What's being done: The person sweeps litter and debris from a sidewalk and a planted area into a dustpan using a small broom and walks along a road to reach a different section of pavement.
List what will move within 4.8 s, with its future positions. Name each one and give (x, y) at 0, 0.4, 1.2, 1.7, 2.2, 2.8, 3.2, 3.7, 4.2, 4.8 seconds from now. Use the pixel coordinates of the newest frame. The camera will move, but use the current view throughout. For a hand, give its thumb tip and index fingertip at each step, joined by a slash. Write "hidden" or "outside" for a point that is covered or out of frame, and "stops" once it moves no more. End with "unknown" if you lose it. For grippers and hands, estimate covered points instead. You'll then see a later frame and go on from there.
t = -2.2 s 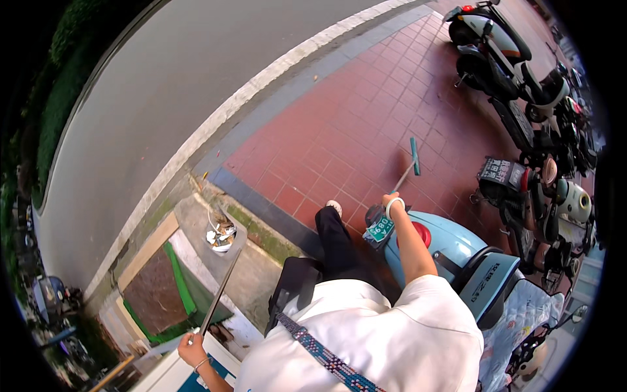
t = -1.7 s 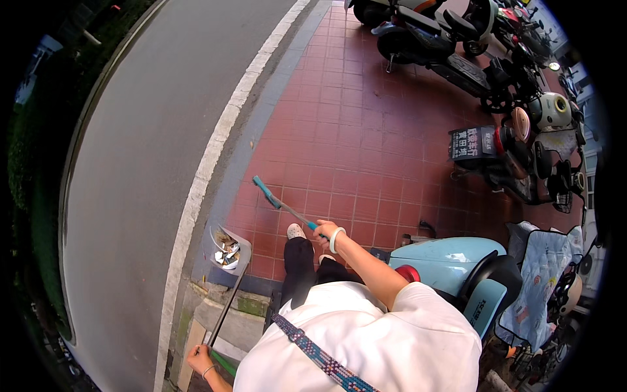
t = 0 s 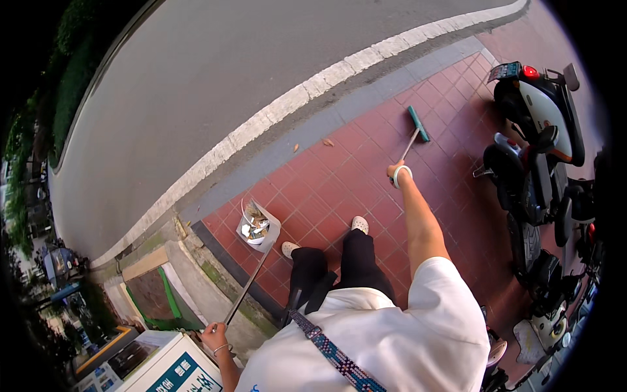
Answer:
small teal broom with metal handle: (414, 134) (286, 181) (222, 218) (230, 273) (187, 233) (184, 212) (197, 173) (179, 198) (188, 210) (190, 206)
long-handled gray dustpan: (258, 228) (246, 260) (235, 280) (235, 297) (228, 300) (197, 272) (179, 249) (162, 251) stops
dry brown leaf: (328, 142) (285, 155) (224, 177) (232, 173) (232, 173) (232, 173) (232, 173) (232, 173) (232, 173) hidden
left hand: (220, 325)/(219, 325) (232, 339)/(230, 339) (247, 349)/(244, 350) (273, 370)/(272, 371) (269, 368)/(269, 370) (222, 340)/(221, 342) (194, 306)/(193, 307) (169, 288)/(169, 288) (161, 272)/(162, 272) (161, 270)/(161, 270)
right hand: (381, 172)/(387, 169) (324, 238)/(326, 223) (256, 253)/(258, 245) (256, 264)/(256, 263) (204, 225)/(204, 225) (204, 201)/(204, 197) (220, 193)/(222, 189) (198, 206)/(199, 203) (215, 214)/(211, 204) (213, 223)/(214, 209)

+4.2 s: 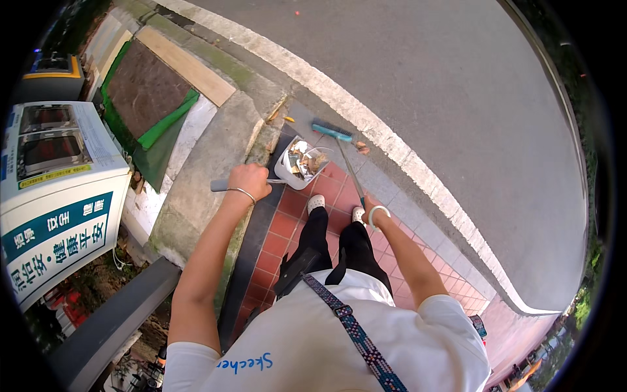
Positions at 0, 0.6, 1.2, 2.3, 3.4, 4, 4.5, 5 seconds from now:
small teal broom with metal handle: (342, 151) (361, 166) (334, 169) (313, 114) outside outside outside outside
long-handled gray dustpan: (300, 164) (301, 163) (299, 166) (284, 49) (203, 3) outside outside outside
left hand: (264, 186)/(260, 182) (264, 181)/(259, 177) (265, 181)/(260, 176) (166, 147)/(162, 143) (178, 59)/(174, 63) outside outside outside
right hand: (368, 212)/(369, 193) (368, 228)/(374, 210) (364, 224)/(363, 203) (319, 176)/(324, 182) (345, 9)/(351, 8) outside outside outside

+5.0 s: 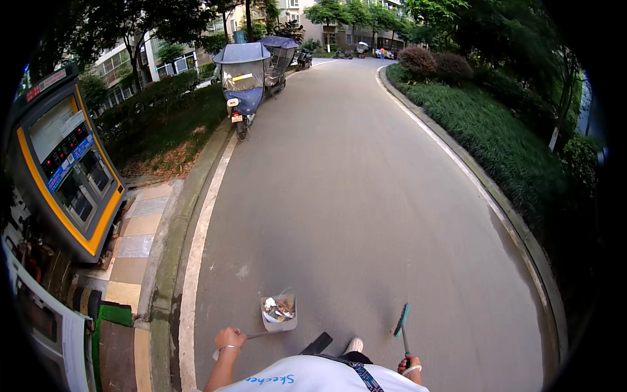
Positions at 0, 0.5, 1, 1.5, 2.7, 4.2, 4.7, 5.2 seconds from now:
small teal broom with metal handle: (404, 327) (409, 243) (409, 196) (404, 152) (382, 55) hidden hidden (368, 50)
long-handled gray dustpan: (279, 312) (311, 217) (325, 165) (337, 132) (348, 101) (351, 83) (348, 78) (345, 75)
left hand: (243, 336)/(238, 333) (280, 243)/(276, 242) (305, 173)/(302, 173) (321, 138)/(318, 138) (339, 101)/(337, 102) (345, 82)/(344, 83) (345, 78)/(343, 79) (342, 75)/(341, 76)
right hand: (407, 354)/(408, 357) (407, 247)/(409, 248) (413, 202)/(411, 202) (401, 157)/(401, 156) (380, 60)/(381, 57) unknown

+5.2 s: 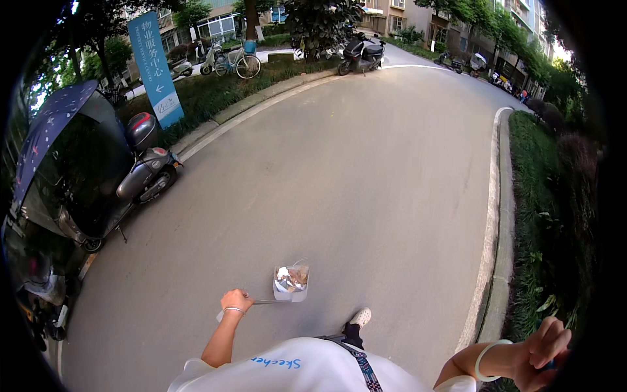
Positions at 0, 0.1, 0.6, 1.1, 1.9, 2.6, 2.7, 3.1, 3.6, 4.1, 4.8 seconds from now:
small teal broom with metal handle: hidden (556, 317) (519, 175) (508, 135) (480, 99) (454, 90) (453, 88) (451, 82) (448, 76) (447, 70) (445, 64)
long-handled gray dustpan: (291, 282) (301, 267) (351, 200) (381, 156) (401, 119) (412, 100) (412, 99) (413, 92) (416, 84) (416, 79) (419, 72)
left hand: (250, 299)/(246, 295) (260, 290)/(255, 287) (321, 218)/(317, 217) (364, 163)/(360, 163) (395, 122)/(391, 123) (407, 102)/(405, 103) (408, 101)/(405, 102) (409, 92)/(407, 93) (412, 84)/(410, 85) (413, 79)/(411, 80) (416, 72)/(414, 72)

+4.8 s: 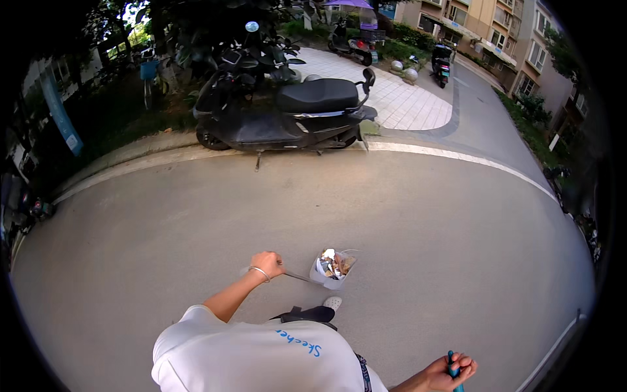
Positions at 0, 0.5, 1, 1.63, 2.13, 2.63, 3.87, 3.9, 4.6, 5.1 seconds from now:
small teal broom with metal handle: (455, 375) (526, 273) (516, 139) (471, 82) (429, 50) (391, 23) (309, 64) (305, 64) (271, 94) (285, 79)
long-handled gray dustpan: (333, 268) (392, 208) (416, 146) (404, 98) (381, 78) (357, 68) (338, 71) (337, 71) (332, 86) (332, 82)
left hand: (282, 270)/(280, 265) (357, 211)/(354, 208) (391, 152)/(387, 151) (391, 103)/(388, 103) (379, 84)/(377, 85) (358, 71)/(356, 71) (357, 69)/(357, 71) (357, 69)/(358, 70) (355, 64)/(355, 65) (352, 64)/(353, 64)
right hand: (473, 366)/(471, 367) (516, 250)/(515, 247) (492, 132)/(491, 129) (453, 87)/(451, 86) (417, 58)/(415, 57) (393, 27)/(393, 25) (325, 61)/(322, 63) (321, 61)/(318, 64) (277, 93)/(273, 95) (290, 67)/(286, 71)

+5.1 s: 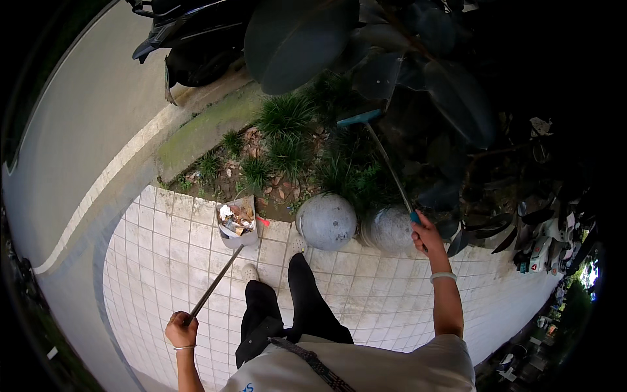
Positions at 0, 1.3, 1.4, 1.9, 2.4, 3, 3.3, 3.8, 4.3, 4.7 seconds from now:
small teal broom with metal handle: (380, 149) (365, 171) (386, 158) (347, 178) (334, 169) (326, 196) (285, 275) (363, 327) (451, 318) (476, 287)
long-handled gray dustpan: (236, 222) (221, 237) (220, 238) (218, 239) (220, 247) (215, 282) (209, 305) (267, 320) (394, 334) (459, 304)
small pink drink carton: hidden (341, 134) (334, 134) (296, 139) (295, 168) (294, 197) (232, 322) hidden hidden hidden
left hand: (190, 321)/(188, 320) (190, 334)/(187, 333) (189, 333)/(186, 332) (188, 339)/(185, 337) (195, 349)/(192, 348) (188, 361)/(184, 359) (174, 370)/(170, 368) (198, 362)/(195, 360) (334, 365)/(332, 362) (421, 322)/(422, 319)
right hand: (412, 227)/(413, 213) (404, 235)/(405, 223) (408, 223)/(411, 212) (393, 250)/(393, 236) (355, 225)/(358, 209) (337, 242)/(343, 227) (345, 318)/(344, 299) (375, 357)/(378, 349) (423, 360)/(429, 353) (451, 329)/(458, 322)

